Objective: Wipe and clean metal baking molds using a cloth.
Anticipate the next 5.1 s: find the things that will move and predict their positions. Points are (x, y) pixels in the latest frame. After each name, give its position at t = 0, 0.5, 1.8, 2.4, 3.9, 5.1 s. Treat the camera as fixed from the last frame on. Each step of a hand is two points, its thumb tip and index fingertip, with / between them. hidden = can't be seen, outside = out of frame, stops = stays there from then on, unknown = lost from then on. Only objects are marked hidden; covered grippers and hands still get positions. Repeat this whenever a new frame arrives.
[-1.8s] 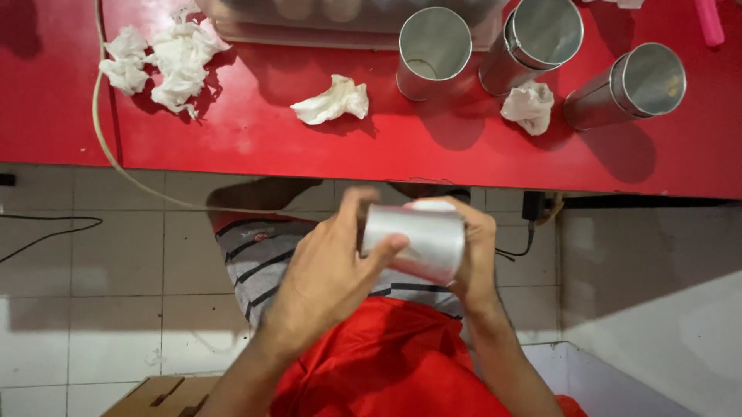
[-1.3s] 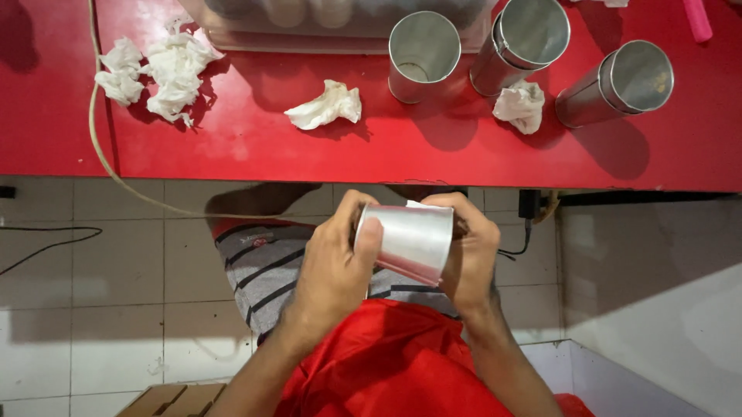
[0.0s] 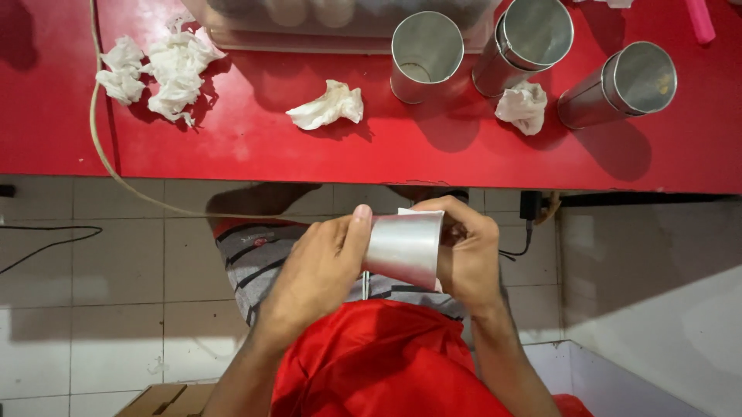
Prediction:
tapered metal baking mold: (403, 247) (401, 244) (408, 242) (426, 240) (411, 268) (444, 4)
white wiping tissue: (422, 213) (415, 210) (426, 207) (445, 206) (469, 271) (472, 231)
left hand: (367, 211)/(366, 237) (362, 213)/(368, 224) (368, 220)/(369, 222) (400, 262)/(387, 203) (387, 230)/(401, 227) (457, 79)/outside
right hand: (407, 240)/(410, 215) (403, 238)/(404, 212) (406, 245)/(409, 209) (438, 228)/(415, 210) (474, 235)/(472, 218) (482, 212)/(480, 201)

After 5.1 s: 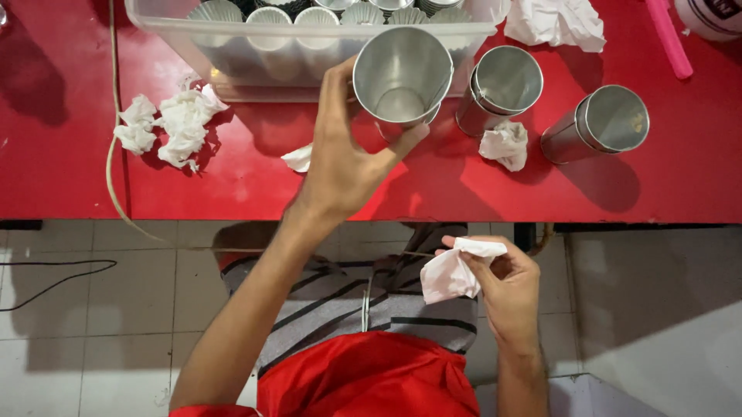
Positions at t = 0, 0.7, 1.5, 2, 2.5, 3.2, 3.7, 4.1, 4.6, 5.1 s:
tapered metal baking mold: (402, 76) (415, 89) (405, 94) stops
tapered metal baking mold: (507, 81) (507, 81) (507, 81) (510, 80) (506, 79) (524, 98) (439, 217) (419, 235) (365, 251) (359, 251)
white wiping tissue: (454, 269) (452, 267) (455, 266) (460, 269) (466, 253) (490, 248) (473, 261) (447, 275) (450, 243) (457, 264)
left hand: (424, 135)/(375, 58) (427, 136)/(384, 73) (485, 153)/(451, 84) (472, 114)/(484, 86) (473, 118)/(483, 91) (485, 153)/(481, 127) (390, 256)/(412, 240) (413, 286)/(401, 253) (354, 277)/(335, 209) (354, 274)/(333, 213)
right hand: (463, 250)/(462, 240) (459, 253)/(456, 242) (464, 252)/(460, 243) (476, 251)/(467, 245) (482, 239)/(478, 231) (505, 233)/(507, 223) (491, 244)/(495, 228) (450, 243)/(449, 228) (442, 245)/(444, 215) (486, 259)/(463, 232)

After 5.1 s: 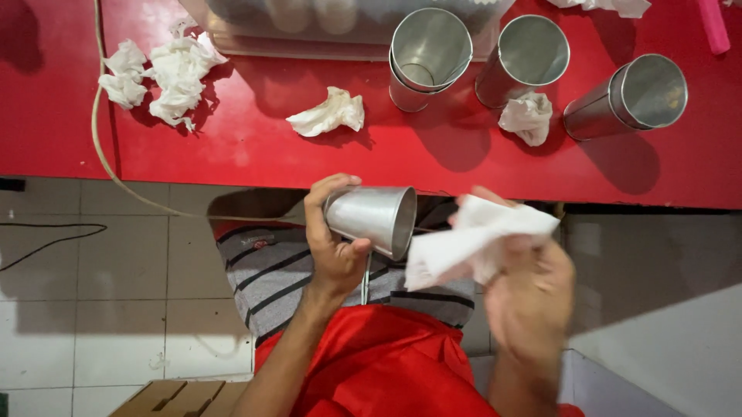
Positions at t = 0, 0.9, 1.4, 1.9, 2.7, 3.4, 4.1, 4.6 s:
tapered metal baking mold: (372, 220) (365, 230) (360, 232) (356, 231) (397, 253) (394, 248) (394, 244) (389, 244)
white wiping tissue: (478, 237) (426, 222) (453, 216) (451, 234) (428, 219) (426, 215) (415, 287) (419, 209)
left hand: (367, 244)/(344, 179) (375, 268)/(338, 203) (363, 265)/(333, 202) (357, 262)/(328, 200) (405, 272)/(370, 222) (375, 261)/(364, 220) (363, 246)/(362, 208) (355, 216)/(356, 229)
right hand: (511, 233)/(485, 205) (437, 222)/(449, 205) (476, 230)/(484, 211) (485, 236)/(488, 219) (409, 248)/(417, 223) (411, 245)/(417, 221) (403, 250)/(408, 223) (398, 241)/(403, 216)

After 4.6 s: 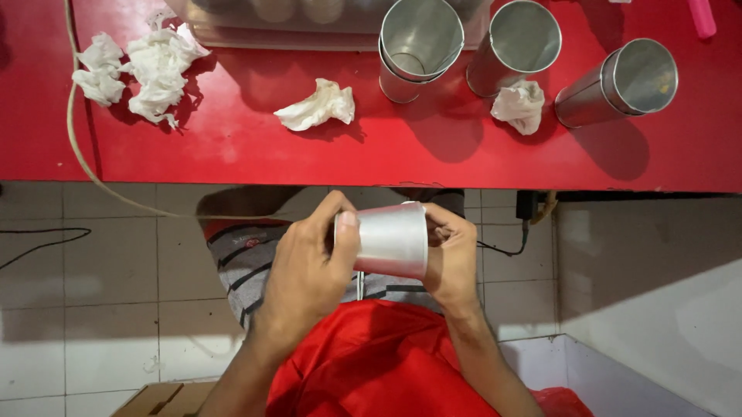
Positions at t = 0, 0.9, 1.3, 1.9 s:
tapered metal baking mold: (385, 240) (374, 250) (386, 251) (383, 249)
white wiping tissue: (413, 204) (414, 223) (411, 221) (406, 221)
left hand: (349, 213)/(351, 227) (335, 241)/(355, 217) (338, 223)/(361, 233) (343, 214)/(365, 222)

